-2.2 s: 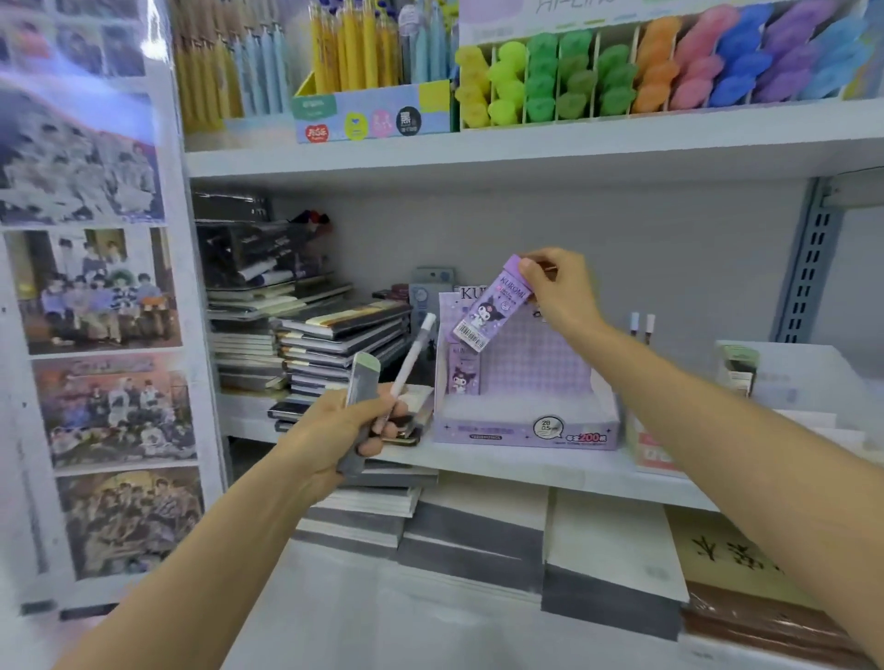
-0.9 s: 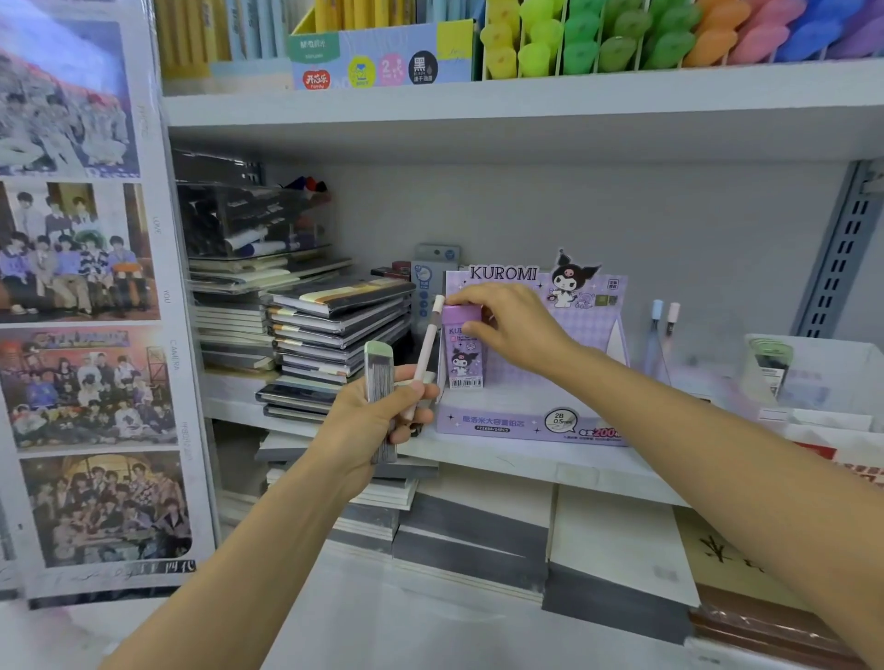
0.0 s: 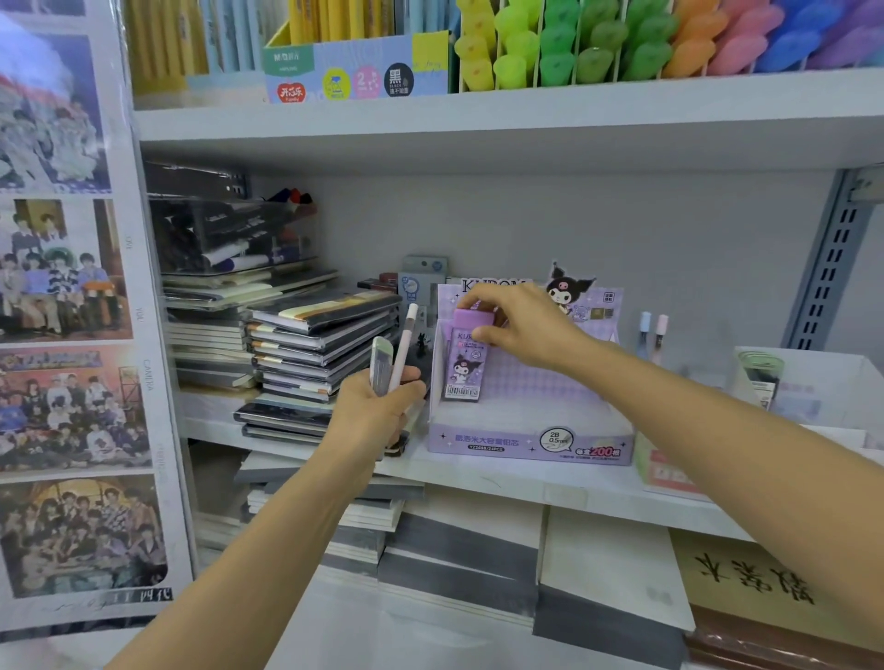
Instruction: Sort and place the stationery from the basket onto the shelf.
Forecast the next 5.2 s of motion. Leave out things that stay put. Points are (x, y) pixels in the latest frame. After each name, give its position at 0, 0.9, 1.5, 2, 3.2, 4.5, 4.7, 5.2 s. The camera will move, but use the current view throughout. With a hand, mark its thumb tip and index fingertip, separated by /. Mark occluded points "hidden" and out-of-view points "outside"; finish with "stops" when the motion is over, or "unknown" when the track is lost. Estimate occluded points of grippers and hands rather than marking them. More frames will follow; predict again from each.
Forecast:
pale pink pen: (403, 347) (422, 352) (422, 353) (425, 353) (621, 313) (683, 348) (669, 356) (664, 352)
green-capped lead case: (381, 367) (402, 363) (402, 364) (405, 363) (535, 375) (633, 377) (632, 378) (670, 364)
left hand: (417, 385)/(419, 380) (436, 403)/(429, 387) (434, 404)/(431, 389) (437, 402)/(434, 390) (589, 364)/(590, 380) (649, 347)/(667, 359) (647, 348)/(668, 360) (693, 338)/(697, 354)
right hand: (470, 334)/(459, 311) (489, 344)/(472, 309) (497, 335)/(487, 311) (476, 346)/(457, 318) (661, 269)/(651, 268) (703, 314)/(697, 294) (688, 320)/(686, 302) (717, 285)/(688, 281)

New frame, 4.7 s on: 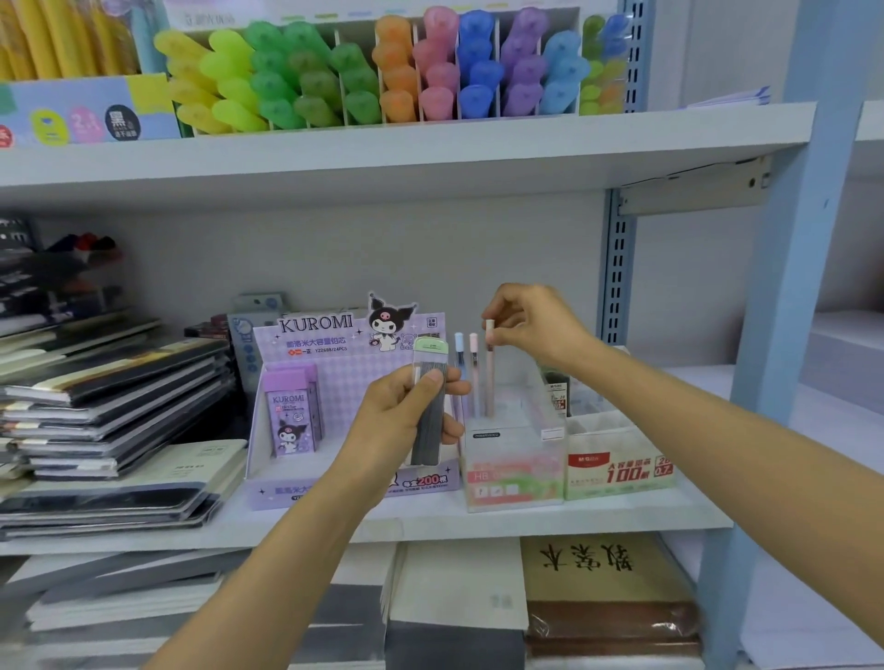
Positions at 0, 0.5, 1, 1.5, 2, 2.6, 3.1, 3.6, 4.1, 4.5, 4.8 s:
green-capped lead case: (428, 401) (452, 383) (585, 318) (606, 362) (574, 369) (554, 390) stops
left hand: (435, 370)/(458, 378) (463, 357)/(475, 371) (538, 428)/(544, 386) (568, 469)/(581, 424) (551, 470)/(572, 426) (542, 476)/(564, 413) outside/(458, 657) outside outside outside outside
right hand: (490, 334)/(488, 318) (476, 307)/(458, 304) (609, 276)/(601, 275) (613, 346)/(604, 311) (579, 346)/(566, 329) (559, 395)/(542, 355) (471, 655)/(461, 660) outside outside outside outside

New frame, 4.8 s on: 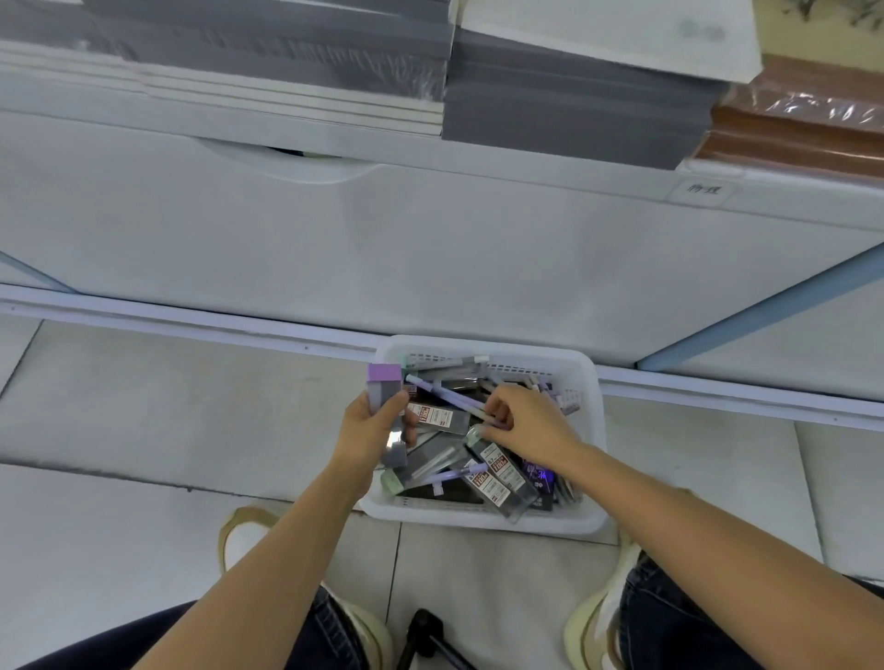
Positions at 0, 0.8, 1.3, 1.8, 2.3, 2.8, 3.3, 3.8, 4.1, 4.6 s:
purple Kuromi lead case: (388, 412) (446, 395) (431, 366) (411, 329) (544, 21) hidden hidden hidden hidden hidden
lavender pen: (453, 398) (480, 339) (466, 365) (451, 331) (592, 152) hidden hidden hidden hidden hidden
green-capped lead case: (501, 466) (485, 420) (433, 403) (440, 358) (534, 200) hidden hidden hidden hidden hidden
green-capped lead case: hidden (459, 413) (411, 395) (412, 355) (449, 203) hidden hidden hidden hidden hidden
left hand: (405, 394)/(406, 400) (497, 420)/(486, 398) (450, 398)/(454, 396) (463, 361)/(468, 366) (566, 234)/(557, 245) unknown
right hand: (478, 431)/(485, 413) (475, 399)/(462, 390) (472, 397)/(466, 404) (473, 359)/(461, 358) outside unknown

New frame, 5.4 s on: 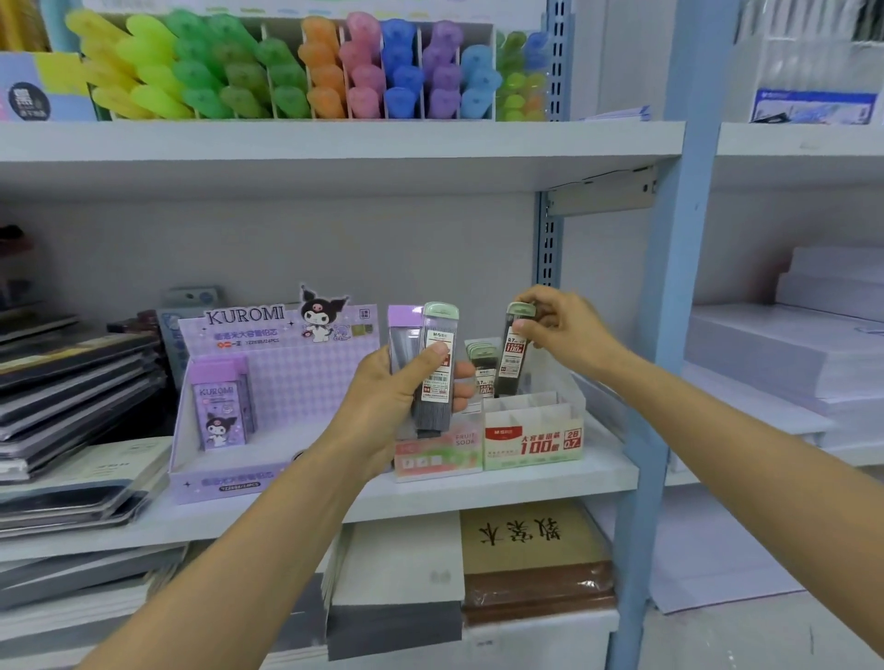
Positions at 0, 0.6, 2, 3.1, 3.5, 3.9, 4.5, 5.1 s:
purple Kuromi lead case: (406, 345) (403, 356) (430, 386) (427, 366) (330, 340) (210, 397) (213, 410) (214, 413)
green-capped lead case: (514, 348) (506, 369) hidden (513, 381) stops
green-capped lead case: (438, 366) (432, 379) (520, 357) (514, 385) stops
left hand: (441, 342)/(449, 339) (440, 366)/(445, 351) (446, 371)/(443, 359) (445, 381)/(443, 362) (269, 421)/(247, 374) (184, 557)/(188, 479) (202, 533)/(196, 450) (213, 536)/(198, 453)
right hand: (513, 325)/(511, 315) (502, 354)/(498, 342) (517, 329)/(516, 321) (439, 315)/(439, 325) (360, 313)/(360, 313) (210, 370)/(219, 366) (197, 382)/(205, 377) (228, 401)/(199, 356)

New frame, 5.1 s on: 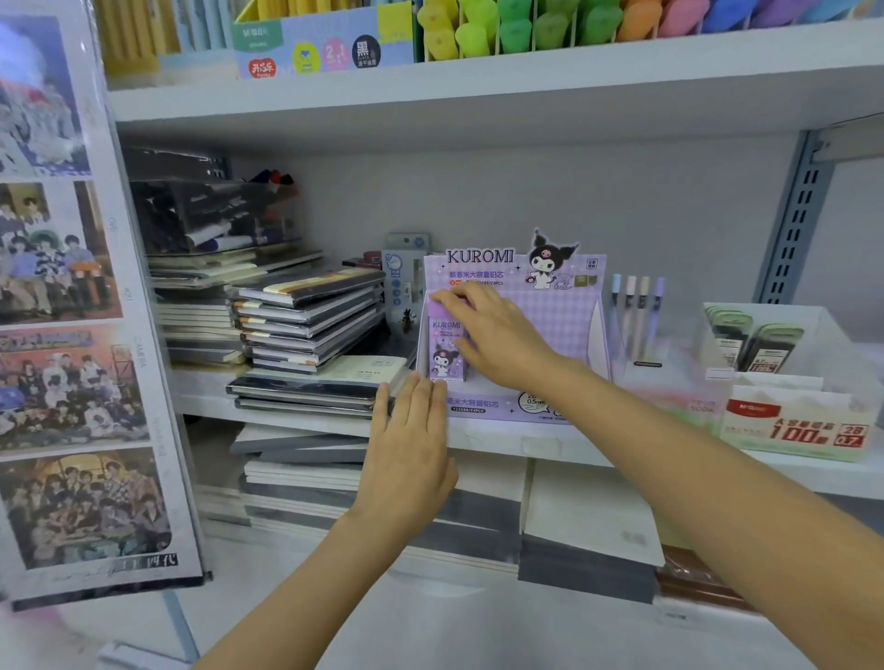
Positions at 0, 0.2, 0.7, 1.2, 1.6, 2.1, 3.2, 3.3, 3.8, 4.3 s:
left hand: (448, 444)/(439, 371) (442, 473)/(436, 403) outside outside outside outside outside outside outside outside
right hand: (458, 332)/(437, 289) (459, 331)/(448, 284) outside outside outside outside outside outside outside outside

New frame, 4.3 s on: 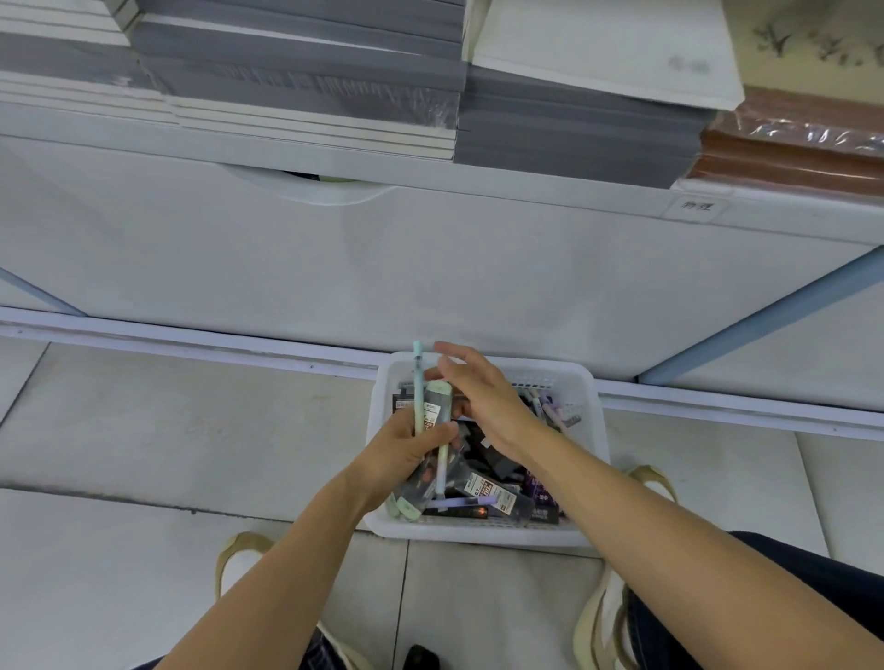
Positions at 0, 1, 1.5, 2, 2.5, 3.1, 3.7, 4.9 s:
green-capped lead case: (435, 413) (405, 357) hidden hidden hidden hidden hidden hidden
mint green pen: (418, 390) (386, 326) hidden hidden hidden hidden hidden hidden
mint and white pen: (443, 456) (416, 379) hidden hidden hidden hidden hidden hidden
left hand: (457, 422)/(458, 435) (439, 362)/(439, 377) unknown
right hand: (438, 359)/(429, 349) (455, 345)/(458, 320) unknown

